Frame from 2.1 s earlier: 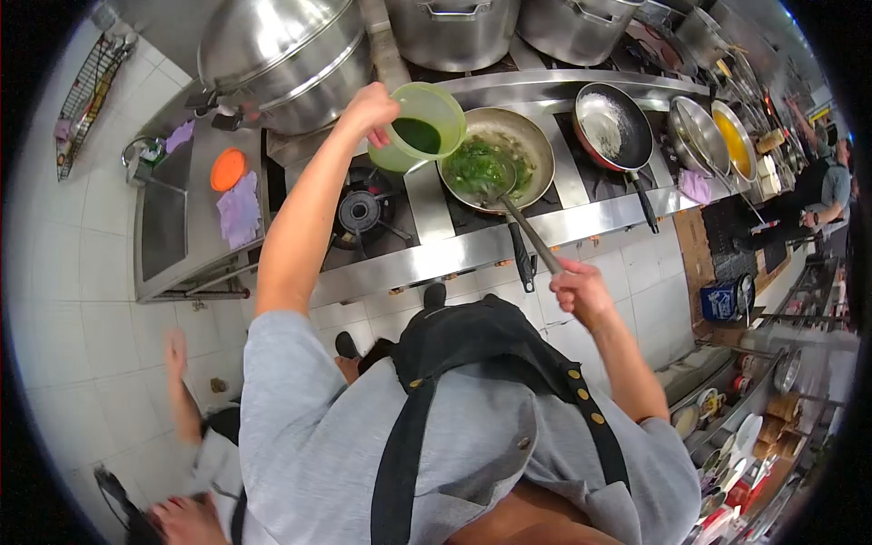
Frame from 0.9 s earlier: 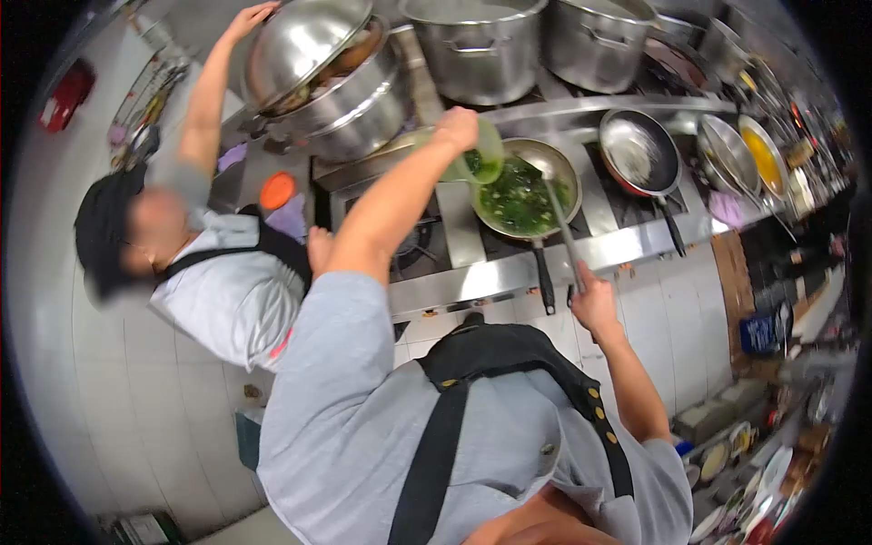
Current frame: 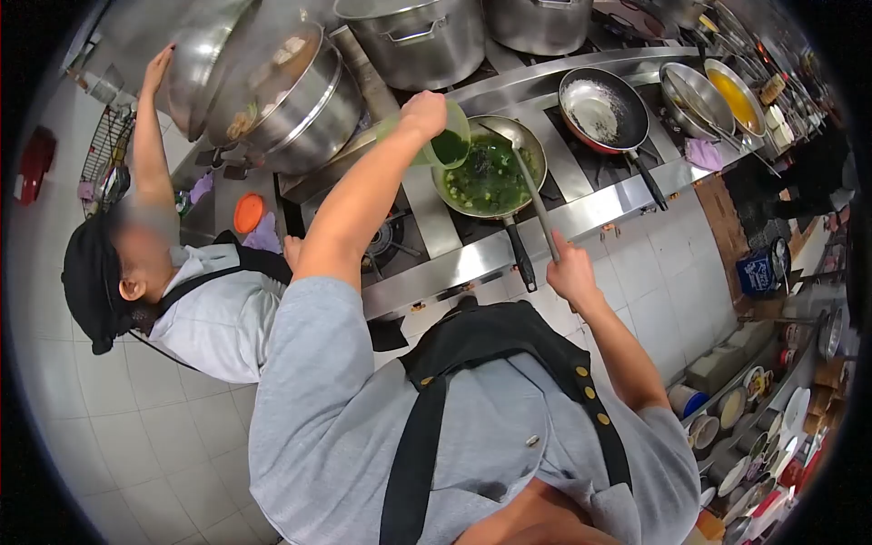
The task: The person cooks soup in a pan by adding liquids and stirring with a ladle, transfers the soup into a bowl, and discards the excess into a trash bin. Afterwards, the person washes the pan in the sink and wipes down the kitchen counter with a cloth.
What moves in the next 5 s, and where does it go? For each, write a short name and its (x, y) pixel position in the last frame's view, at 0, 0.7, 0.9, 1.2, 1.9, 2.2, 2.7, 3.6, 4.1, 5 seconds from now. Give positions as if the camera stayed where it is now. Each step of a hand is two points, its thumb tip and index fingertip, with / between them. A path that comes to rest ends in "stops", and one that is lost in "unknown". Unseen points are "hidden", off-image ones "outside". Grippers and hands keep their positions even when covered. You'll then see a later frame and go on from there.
translucent green plastic pitcher: (443, 136) (435, 130) (430, 128) (424, 118) (429, 137) (438, 137) (432, 178) (416, 276) (435, 290) (474, 307)
long metal ladle with wooden grip: (535, 199) (532, 207) (538, 198) (518, 211) (539, 185) (543, 220) (546, 189) (520, 237) (550, 169) (551, 172)
left hand: (432, 117)/(435, 110) (417, 111)/(419, 106) (412, 107)/(408, 110) (402, 95)/(395, 103) (410, 117)/(407, 124) (416, 117)/(413, 123) (396, 182)/(398, 189) (389, 293)/(393, 289) (411, 310)/(414, 305) (459, 334)/(465, 340)
right hand: (557, 263)/(557, 228) (545, 273)/(551, 239) (563, 257)/(561, 224) (534, 250)/(533, 232) (575, 241)/(566, 210) (573, 260)/(568, 242) (588, 252)/(578, 217) (548, 279)/(545, 255) (603, 207)/(583, 180) (614, 201)/(589, 178)

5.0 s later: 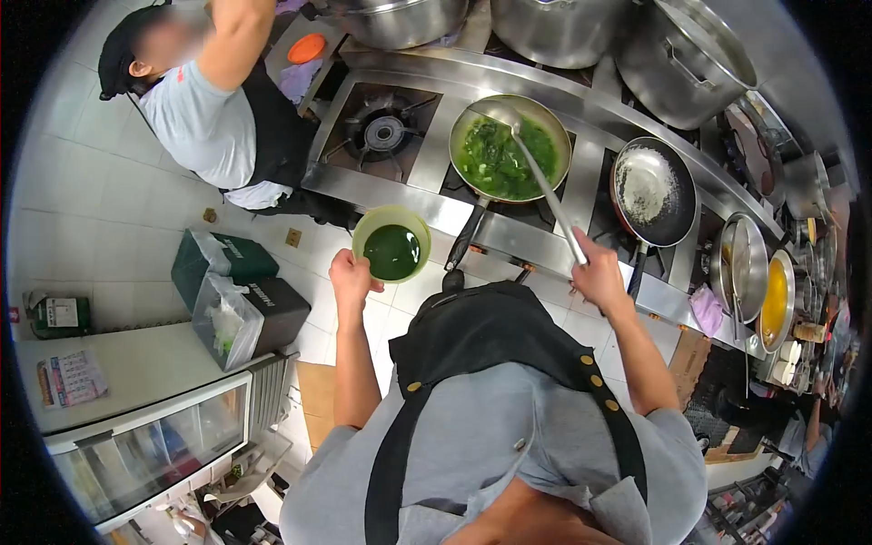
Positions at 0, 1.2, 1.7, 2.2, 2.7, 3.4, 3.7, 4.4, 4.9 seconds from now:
translucent green plastic pitcher: (391, 244) (420, 182) (446, 131) (453, 122) (451, 121) (448, 122) (448, 121) (434, 104) (268, 94)
long metal ladle with wooden grip: (548, 192) (534, 212) (539, 229) (549, 209) (542, 235) (565, 204) (563, 223) (577, 191) (469, 203)
left hand: (362, 255)/(363, 264) (390, 173)/(385, 169) (445, 114)/(445, 108) (437, 99)/(437, 94) (445, 104)/(445, 95) (440, 107)/(438, 98) (445, 106)/(444, 96) (406, 103)/(407, 105) (243, 108)/(248, 109)
right hand: (581, 264)/(576, 226) (566, 289)/(570, 250) (537, 270)/(540, 244) (548, 277)/(555, 239) (541, 267)/(542, 240) (554, 259)/(559, 226) (546, 265)/(543, 236) (577, 259)/(579, 222) (508, 280)/(521, 247)

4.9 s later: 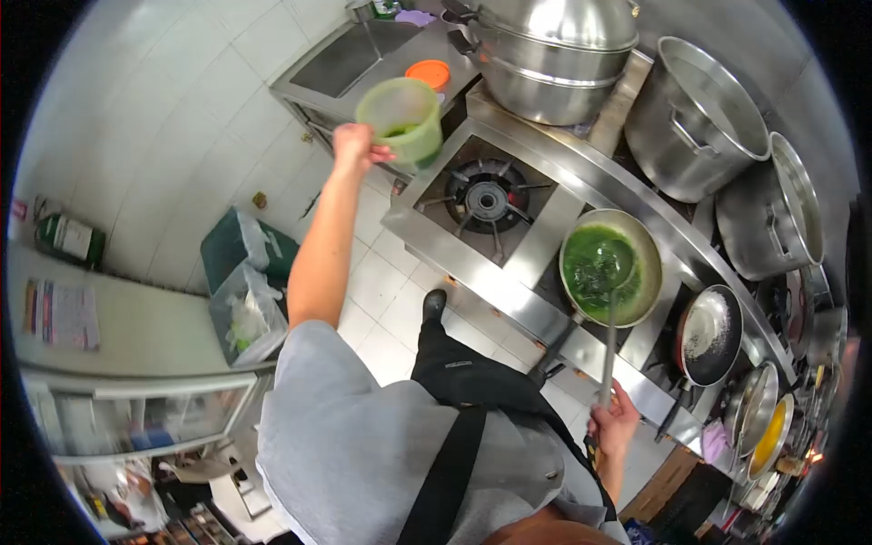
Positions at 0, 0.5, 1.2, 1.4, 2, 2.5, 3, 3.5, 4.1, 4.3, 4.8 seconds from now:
translucent green plastic pitcher: (402, 123) (364, 84) stops
long metal ladle with wooden grip: (609, 352) (610, 299) (591, 302) (635, 333) hidden hidden hidden (686, 434) (662, 344) (678, 352) (685, 358)
translucent squeeze bottle of oil: hidden hidden hidden hidden outside outside outside outside (569, 283) (582, 258) (574, 265)
left hand: (369, 127)/(372, 129) (345, 83)/(346, 85) (418, 292)/(416, 283) (440, 363)/(423, 358) (367, 513)/(350, 512) outside unknown
right hand: (594, 408)/(610, 378) (595, 379)/(615, 349) (570, 381)/(579, 370) (611, 411)/(632, 382) (546, 362)/(538, 342) (543, 370)/(540, 345) (515, 420)/(512, 402) outside (642, 400)/(652, 383) (652, 411)/(663, 394) (649, 416)/(661, 400)

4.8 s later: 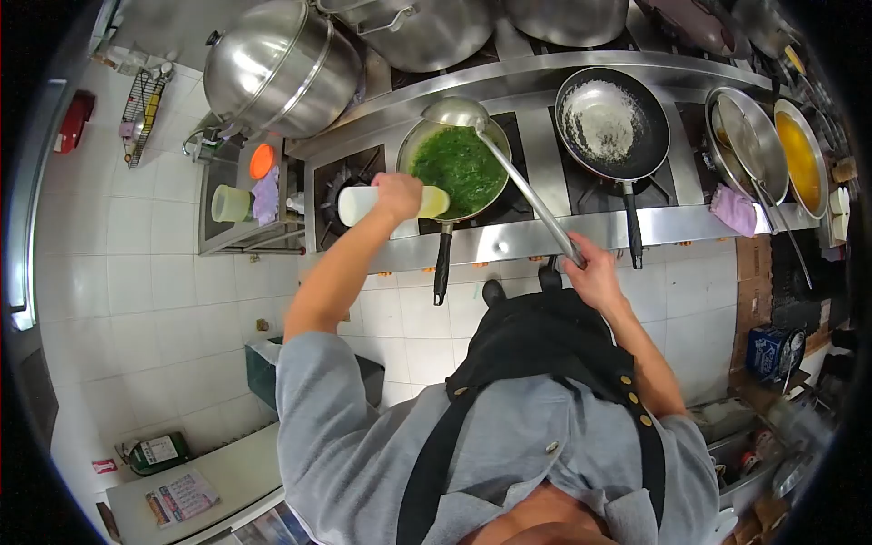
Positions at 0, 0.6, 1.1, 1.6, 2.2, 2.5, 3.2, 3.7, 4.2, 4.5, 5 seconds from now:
long metal ladle with wooden grip: (523, 185) (538, 189) (534, 191) (541, 188) (530, 204) (531, 205) (499, 182) (505, 186) (510, 189) stops
translucent squeeze bottle of oil: (392, 203) (386, 184) (391, 176) (399, 175) (392, 193) (387, 178) (399, 221) (330, 450) outside outside hidden
left hand: (402, 204)/(406, 193) (396, 190)/(396, 170) (402, 186)/(401, 165) (411, 185)/(407, 165) (402, 204)/(404, 185) (399, 184)/(398, 166) (405, 224)/(399, 198) (369, 460)/(314, 463) (517, 514)/(520, 516) (574, 441)/(581, 434) (523, 479)/(522, 477)
right hand: (566, 260)/(570, 235) (576, 265)/(581, 239) (574, 264)/(579, 237) (579, 263)/(583, 236) (572, 270)/(573, 246) (575, 271)/(576, 246) (550, 230)/(547, 200) (346, 475)/(298, 440) outside outside outside

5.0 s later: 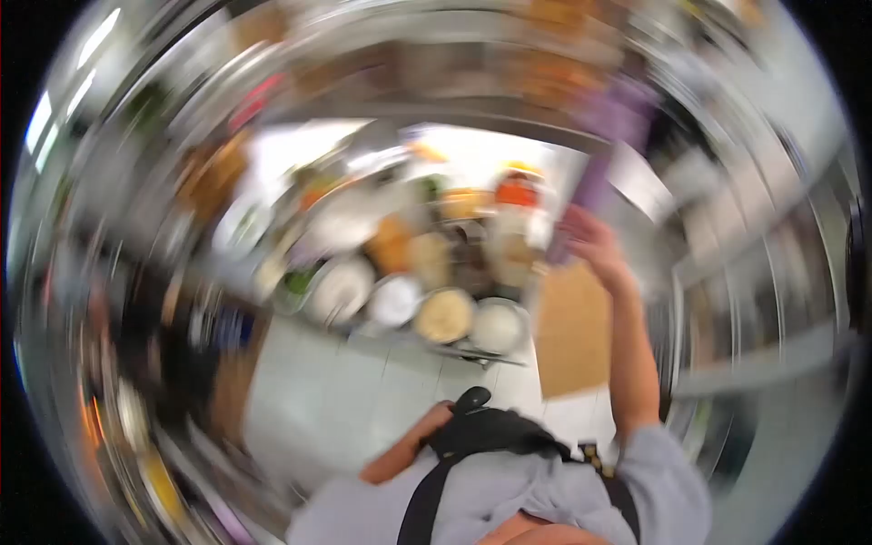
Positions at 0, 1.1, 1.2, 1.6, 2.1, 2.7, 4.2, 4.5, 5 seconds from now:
left hand: (452, 414)/(457, 408) (640, 514)/(641, 511) (652, 514)/(653, 511) (674, 507)/(673, 504) unknown
right hand: (568, 249)/(561, 208) outside outside unknown

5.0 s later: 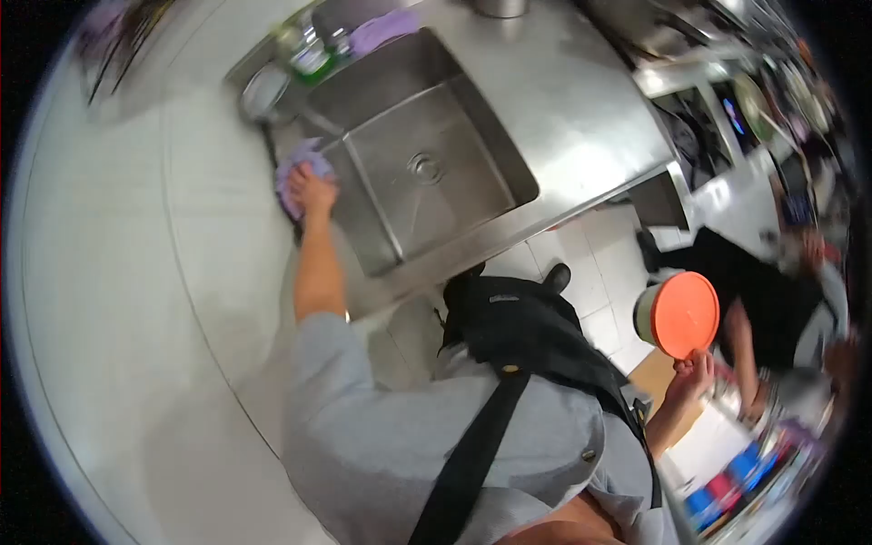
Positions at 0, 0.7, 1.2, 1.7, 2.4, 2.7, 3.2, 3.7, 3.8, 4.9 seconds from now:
translucent green plastic pitcher: (653, 313) (600, 433) (640, 472) (671, 479) (703, 463) (681, 494) (645, 513) hidden hidden hidden
round orange lid: (685, 315) (625, 449) (654, 486) (680, 488) (702, 478) (677, 508) (641, 522) hidden hidden hidden
purple cleaning cloth: (302, 177) (690, 228) (758, 392) hidden hidden hidden hidden hidden hidden hidden
glass refrigerator door: (682, 503) (682, 503) (682, 503) (672, 544) (705, 534) (712, 530) (698, 512) hidden hidden hidden
left hand: (325, 181)/(299, 166) (651, 190)/(652, 173) (713, 496)/(714, 492) outside unknown
right hand: (697, 348)/(696, 349) (601, 467)/(600, 467) (628, 493)/(626, 494) (661, 499)/(659, 500) (695, 472)/(694, 470) (673, 500)/(672, 498) (662, 496)/(661, 492) (718, 407)/(713, 407) (725, 405)/(721, 405) (782, 305)/(778, 306)

